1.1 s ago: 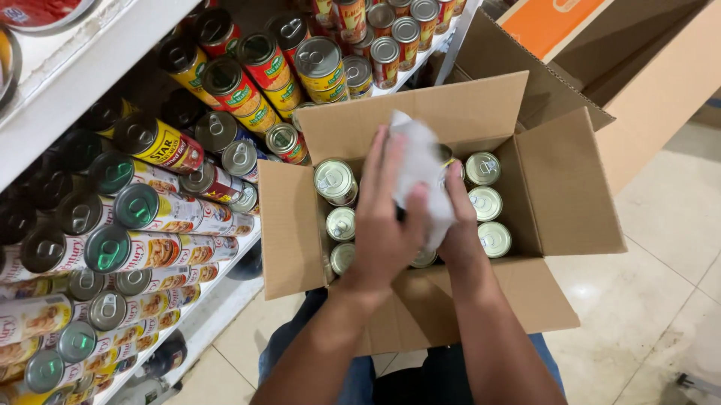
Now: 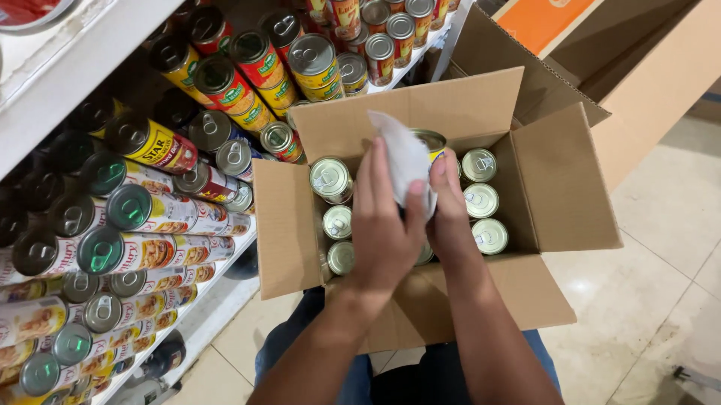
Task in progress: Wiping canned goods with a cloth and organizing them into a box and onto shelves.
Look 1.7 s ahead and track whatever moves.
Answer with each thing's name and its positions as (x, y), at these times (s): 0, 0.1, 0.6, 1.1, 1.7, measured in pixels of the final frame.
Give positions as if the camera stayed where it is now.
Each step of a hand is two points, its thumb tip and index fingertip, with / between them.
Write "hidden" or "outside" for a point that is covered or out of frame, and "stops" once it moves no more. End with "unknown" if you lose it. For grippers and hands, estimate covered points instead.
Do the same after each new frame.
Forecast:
yellow-labeled can: (428, 160) (431, 159) (415, 176) (410, 189) (423, 179)
white wiping cloth: (406, 161) (405, 156) (396, 187) (391, 197) (407, 191)
left hand: (410, 180)/(376, 139) (420, 184)/(383, 141) (376, 174)/(396, 166) (367, 173)/(384, 168) (403, 181)/(370, 139)
right hand: (446, 160)/(420, 153) (442, 158)/(416, 152) (427, 171)/(413, 145) (431, 179)/(400, 159) (455, 167)/(422, 151)

